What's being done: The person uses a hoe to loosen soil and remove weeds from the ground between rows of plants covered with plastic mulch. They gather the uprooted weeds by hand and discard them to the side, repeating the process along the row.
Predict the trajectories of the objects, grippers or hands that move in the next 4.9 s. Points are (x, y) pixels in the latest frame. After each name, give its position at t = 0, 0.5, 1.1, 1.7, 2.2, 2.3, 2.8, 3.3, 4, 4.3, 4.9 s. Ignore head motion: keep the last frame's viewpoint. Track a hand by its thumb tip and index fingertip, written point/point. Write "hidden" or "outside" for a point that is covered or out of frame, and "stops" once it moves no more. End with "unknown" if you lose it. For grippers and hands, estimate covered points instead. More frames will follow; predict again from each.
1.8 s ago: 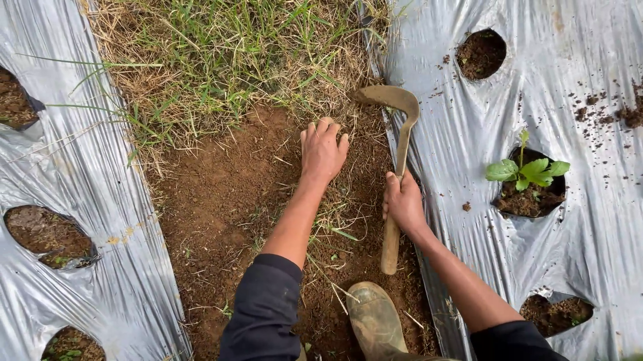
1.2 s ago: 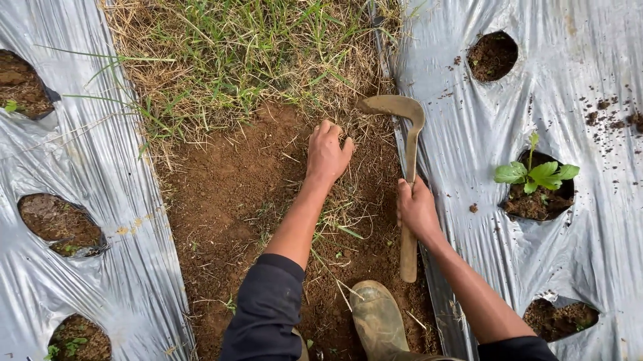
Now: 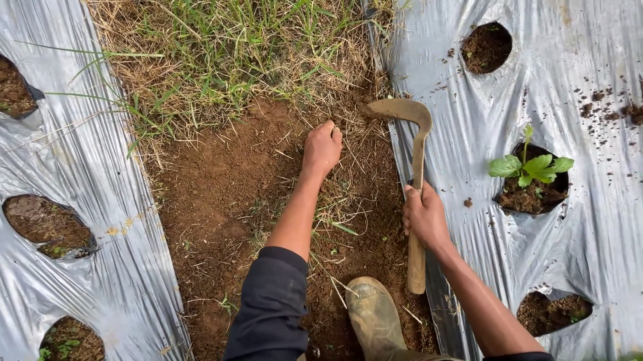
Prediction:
curved hand hoe with wooden handle: (418, 174) (427, 171) (432, 153) (431, 155) (422, 161) (418, 158) (391, 151) (383, 141) (376, 146) (378, 154) (364, 141)
bunch of uprooted grassy weeds: (330, 126) (327, 129) (305, 150) (307, 161) (293, 169) (293, 169) (299, 200) (314, 220) stops
left hand: (336, 129)/(334, 128) (333, 138)/(335, 138) (367, 143)/(362, 108) (325, 146)/(320, 148) (360, 167)/(355, 143) (359, 183)/(355, 177) (310, 162)/(296, 145) (317, 170)/(295, 141) (314, 164)/(296, 141) stops
right hand: (409, 188)/(402, 195) (415, 190)/(409, 199) (418, 170)/(413, 177) (417, 172)/(412, 180) (412, 176)/(407, 188) (410, 172)/(403, 186) (385, 160)/(379, 173) (377, 151)/(372, 164) (371, 156)/(369, 169) (374, 164)/(373, 178) (360, 150)/(357, 163)

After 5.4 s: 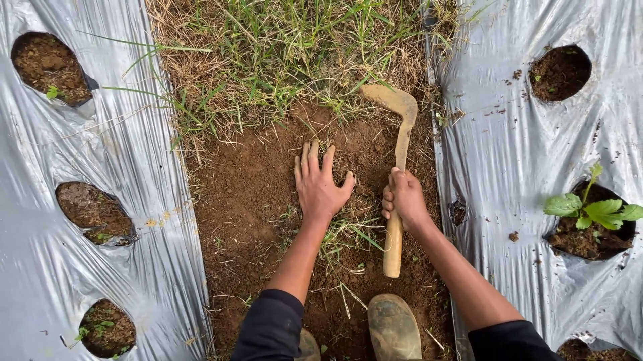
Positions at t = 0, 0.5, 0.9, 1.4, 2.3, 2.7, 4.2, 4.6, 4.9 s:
curved hand hoe with wooden handle: (401, 160) (401, 165) (400, 164) (398, 171) (420, 176) (410, 186) (408, 197) (414, 199) (419, 206)
left hand: (350, 174)/(335, 149) (350, 174)/(334, 150) (349, 174)/(334, 150) (347, 172)/(326, 140) (333, 166)/(328, 171) (332, 166)/(324, 140) (338, 169)/(333, 142) (343, 167)/(342, 169) (354, 141)/(347, 126)
right hand: (396, 168)/(392, 182) (397, 171)/(394, 186) (397, 171)/(395, 186) (393, 178)/(393, 192) (412, 184)/(409, 198) (404, 195)/(403, 210) (405, 210)/(402, 226) (409, 207)/(407, 220) (412, 217)/(411, 229)

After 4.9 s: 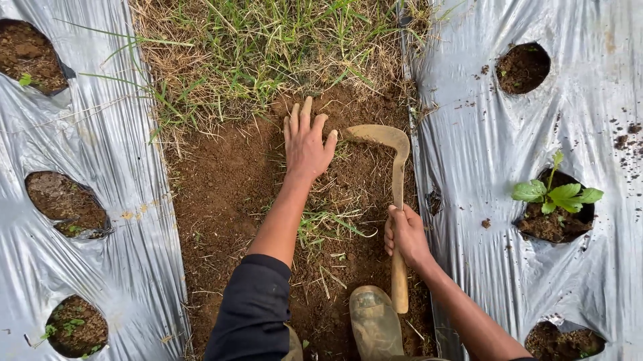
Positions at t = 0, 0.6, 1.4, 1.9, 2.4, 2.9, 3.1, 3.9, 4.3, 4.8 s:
curved hand hoe with wooden handle: (398, 197) (418, 176) (357, 177) (381, 209) (389, 195) (419, 110) (417, 106) (443, 88) (387, 167) (388, 156)
bunch of uprooted grassy weeds: (323, 226) (323, 226) (323, 226) (326, 217) (329, 211) (309, 227) stops
left hand: (334, 134)/(327, 119) (334, 139)/(339, 139) (321, 180)/(319, 192) (331, 225)/(328, 181) (328, 207)/(323, 176) (326, 223)/(327, 190) (338, 179)/(342, 151) (346, 99)/(358, 62) (334, 100)/(349, 65) (330, 113)/(349, 78)
right hand: (391, 207)/(390, 219) (410, 189)/(406, 201) (356, 179)/(357, 194) (390, 222)/(384, 232) (399, 209)/(392, 219) (411, 126)/(402, 132) (411, 117)/(407, 123) (439, 101)/(440, 116) (371, 177)/(361, 179) (372, 167)/(364, 169)

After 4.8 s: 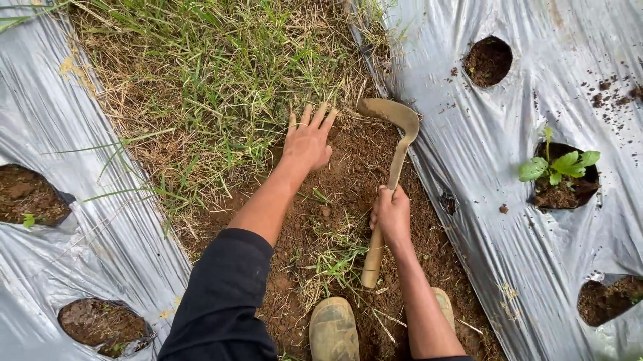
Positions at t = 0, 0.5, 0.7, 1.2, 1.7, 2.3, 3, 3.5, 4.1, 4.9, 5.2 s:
curved hand hoe with wooden handle: (395, 174) (389, 164) (394, 191) (382, 190) (376, 198) (410, 171) (390, 205) (404, 189) (375, 168) (362, 164) (365, 168)
left hand: (327, 149)/(334, 113) (337, 148)/(334, 108) (334, 152)/(334, 112) (324, 141)/(323, 105) (327, 135)/(323, 103) (328, 160)/(321, 161) (303, 151)/(299, 127) (339, 201)/(337, 175) (300, 156)/(289, 131) (286, 153)/(273, 122) (286, 153)/(271, 126)
right hand: (383, 188)/(376, 193) (376, 179)/(372, 183) (383, 206)/(379, 213) (374, 201)/(371, 209) (368, 207)/(367, 216) (398, 187)/(397, 195) (384, 216)/(381, 222) (396, 202)/(395, 208) (369, 178)/(366, 189) (357, 173)/(356, 184) (360, 177)/(359, 189)

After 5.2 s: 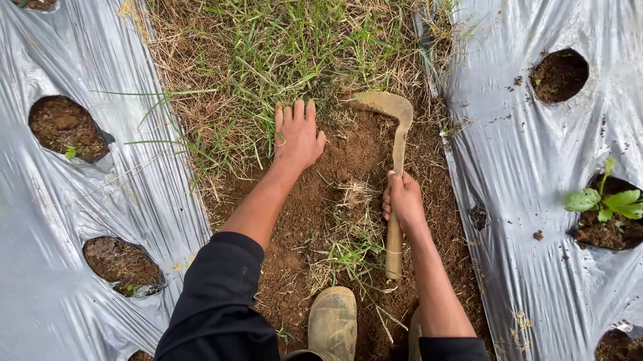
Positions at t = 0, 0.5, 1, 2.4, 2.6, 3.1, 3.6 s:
curved hand hoe with wooden handle: (398, 164) (388, 159) (376, 161) (404, 171) (406, 161) (406, 181) (413, 188)
left hand: (321, 134)/(311, 105) (316, 132)/(314, 103) (312, 124)/(310, 103) (354, 164)/(352, 145) (361, 165)/(345, 144) (359, 163)/(346, 143) (367, 165)/(365, 160)
right hand: (391, 173)/(387, 185) (382, 168)/(377, 178) (369, 167)/(367, 179) (396, 179)/(396, 191) (399, 169)/(399, 181) (402, 190)/(405, 201) (407, 197)/(411, 207)

